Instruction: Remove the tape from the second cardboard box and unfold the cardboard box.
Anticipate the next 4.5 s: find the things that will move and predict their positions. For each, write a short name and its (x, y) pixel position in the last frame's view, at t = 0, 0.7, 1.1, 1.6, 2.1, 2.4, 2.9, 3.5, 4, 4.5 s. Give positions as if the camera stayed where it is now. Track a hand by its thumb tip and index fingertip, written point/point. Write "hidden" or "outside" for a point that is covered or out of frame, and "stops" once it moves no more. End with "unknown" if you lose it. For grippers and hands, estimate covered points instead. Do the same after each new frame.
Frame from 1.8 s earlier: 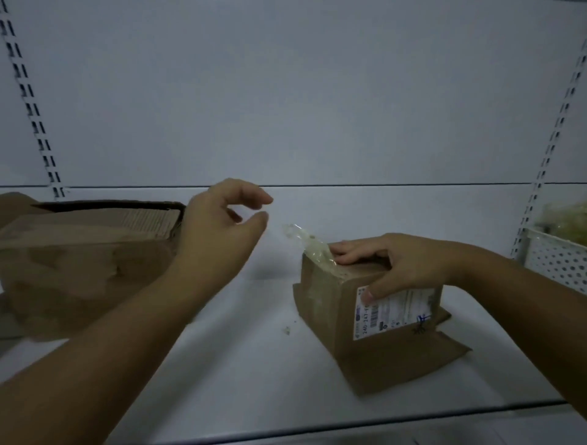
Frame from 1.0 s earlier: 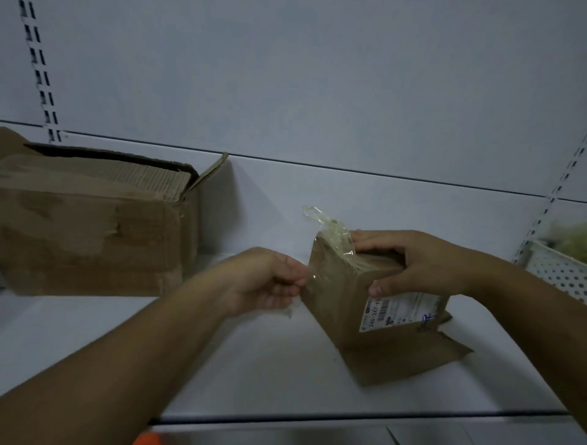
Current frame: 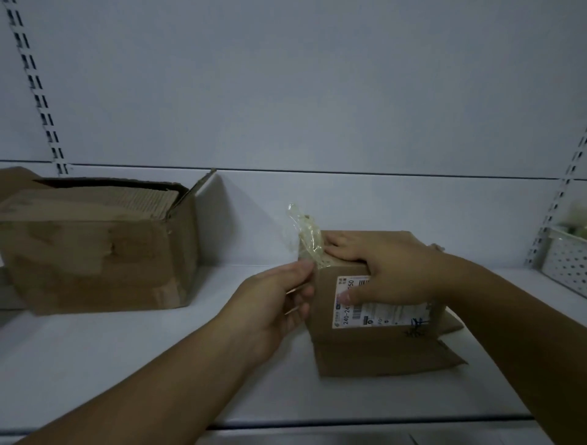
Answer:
small cardboard box with white label: (371, 301) (379, 298) (381, 297) (379, 299) (375, 297) (358, 295) (340, 297) (414, 264) hidden hidden
strip of clear yellowish tape: (309, 237) (312, 235) (319, 231) (312, 225) (323, 220) (285, 226) (281, 261) (429, 110) outside outside
left hand: (316, 266)/(319, 267) (307, 268)/(310, 268) (307, 256)/(310, 258) (314, 289)/(329, 263) (314, 225)/(321, 229) (253, 196)/(260, 197) (281, 251)/(296, 251) (443, 91)/(447, 76) outside outside
right hand: (332, 293)/(314, 237) (331, 293)/(311, 239) (331, 293)/(311, 240) (329, 293)/(311, 239) (332, 290)/(313, 245) (336, 267)/(319, 251) (345, 259)/(338, 266) (486, 181)/(490, 196) outside outside

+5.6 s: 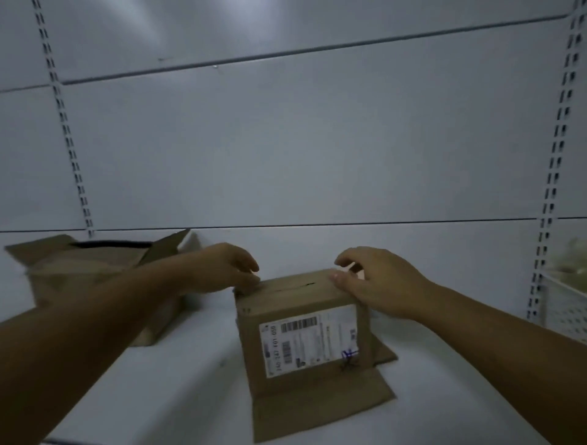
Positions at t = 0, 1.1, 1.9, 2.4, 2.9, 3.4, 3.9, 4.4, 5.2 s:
small cardboard box with white label: (307, 341) (338, 314) (288, 365) (271, 379) (265, 382) (263, 384) (264, 369) (284, 403) (284, 365)
left hand: (261, 281)/(259, 272) (311, 314)/(290, 284) (236, 340)/(262, 311) (234, 303)/(252, 315) (237, 293)/(255, 314) (233, 294)/(253, 313) (234, 296)/(251, 313) (236, 345)/(248, 320) (254, 314)/(284, 289)
right hand: (328, 271)/(329, 262) (317, 230)/(313, 232) (263, 281)/(253, 291) (246, 295)/(246, 281) (264, 352)/(269, 349) (277, 364)/(273, 362) (305, 357)/(291, 359) (294, 359)/(302, 325) (389, 341)/(424, 286)

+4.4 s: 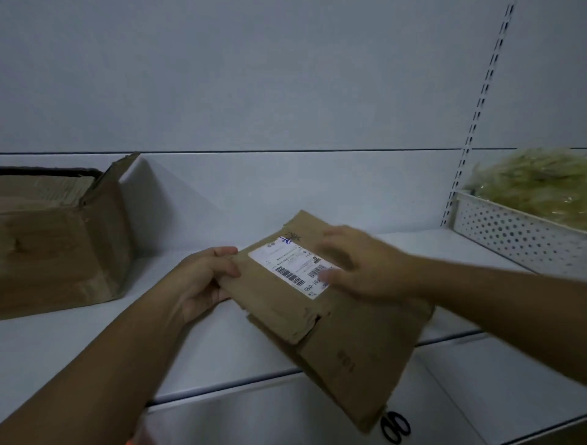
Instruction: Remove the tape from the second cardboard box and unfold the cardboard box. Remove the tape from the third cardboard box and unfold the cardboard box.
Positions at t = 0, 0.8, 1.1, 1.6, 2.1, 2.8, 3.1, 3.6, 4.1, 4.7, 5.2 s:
small cardboard box with white label: (328, 307) (360, 266) outside outside outside outside outside outside outside outside hidden
left hand: (237, 277)/(243, 251) (285, 234)/(297, 211) (458, 206)/(454, 172) outside outside outside outside outside outside outside outside/(578, 270)
right hand: (318, 274)/(310, 245) (410, 240)/(428, 195) outside outside outside outside outside outside outside outside outside

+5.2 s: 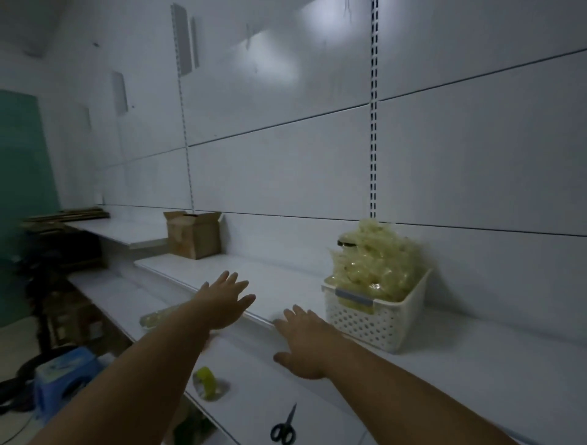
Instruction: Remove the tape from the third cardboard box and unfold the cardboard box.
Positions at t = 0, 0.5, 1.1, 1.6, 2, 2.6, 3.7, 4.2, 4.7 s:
larger worn cardboard box: (194, 234) (194, 234) (194, 234) (194, 234) (189, 237) (177, 215) (185, 241) (198, 247) (209, 253)
left hand: (253, 295)/(248, 277) (214, 268)/(211, 256) (176, 252)/(179, 246) (164, 241)/(168, 234) (171, 239)/(174, 238) (147, 197)/(162, 202) unknown
right hand: (273, 349)/(273, 311) (227, 289)/(232, 270) (192, 274)/(201, 264) (189, 251)/(201, 239) (184, 240)/(203, 231) (181, 204)/(188, 216) (182, 243)/(195, 227) (189, 236)/(194, 235) (190, 232)/(194, 234)

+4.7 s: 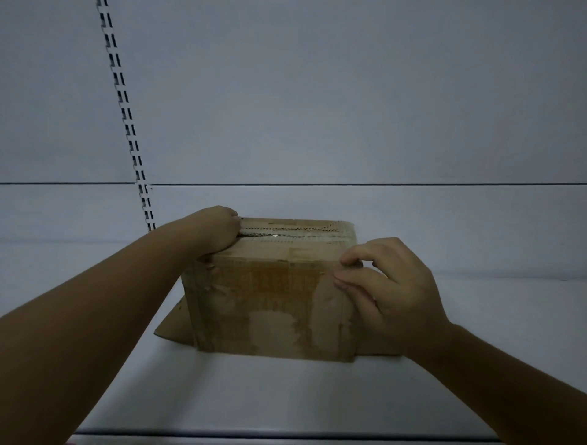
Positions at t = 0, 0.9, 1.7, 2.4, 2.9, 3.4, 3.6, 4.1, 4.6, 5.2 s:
larger worn cardboard box: (271, 289) (282, 286) (265, 324) (248, 328) (251, 332) (249, 353) (241, 356) (249, 355) (247, 350) (248, 340)
long crumpled strip of clear tape: (289, 234) (289, 234) (289, 234) (289, 234) (235, 277) (245, 280) (249, 256) (286, 233) (289, 230) (272, 181)
left hand: (234, 215)/(231, 223) (381, 286)/(352, 259) (211, 314)/(228, 275) (194, 247)/(194, 272) (196, 249)/(196, 273) (214, 252)/(220, 282) (205, 249)/(211, 288) (266, 302)/(230, 310) (233, 280)/(245, 297) (221, 196)/(239, 204)
right hand: (340, 264)/(341, 266) (392, 218)/(381, 208) (308, 247)/(277, 257) (277, 382)/(293, 352) (293, 342)/(317, 351) (153, 263)/(208, 280) (189, 204)/(212, 253) (245, 167)/(245, 214) (248, 178)/(231, 232) (270, 152)/(228, 200)

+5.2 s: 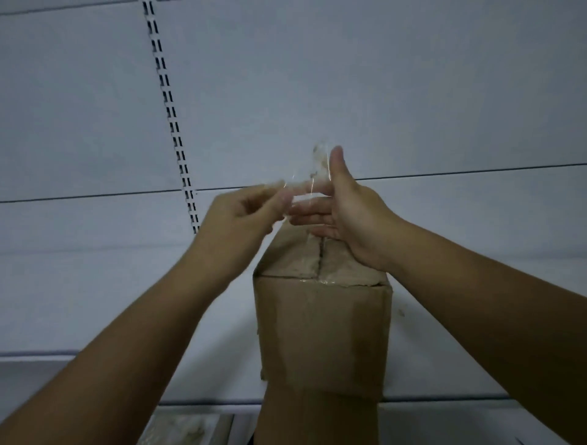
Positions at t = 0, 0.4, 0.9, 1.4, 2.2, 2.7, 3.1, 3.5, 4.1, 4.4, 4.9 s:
larger worn cardboard box: (323, 312) (323, 319) (327, 318) (321, 313) (328, 319) (309, 287) (316, 293) stops
long crumpled strip of clear tape: (310, 179) (305, 218) (300, 221) (309, 205) (335, 199) (435, 158) (421, 202) (391, 222) (375, 238) (380, 241) (417, 213)
left hand: (289, 189)/(304, 195) (311, 257)/(251, 184) (311, 312)/(320, 298) (306, 223)/(312, 230) (364, 240)/(338, 215) (244, 258)/(268, 251) (346, 222)/(345, 219) (347, 224)/(341, 218) (347, 223)/(341, 218) (346, 223)/(341, 217) (363, 223)/(349, 211)
right hand: (327, 149)/(286, 195) (302, 207)/(287, 209) (298, 211)/(284, 215) (309, 178)/(294, 205) (346, 169)/(340, 166) (436, 155)/(434, 149) (400, 211)/(410, 190) (377, 256)/(368, 199) (365, 268)/(362, 246) (390, 242)/(370, 244) (418, 213)/(395, 205)

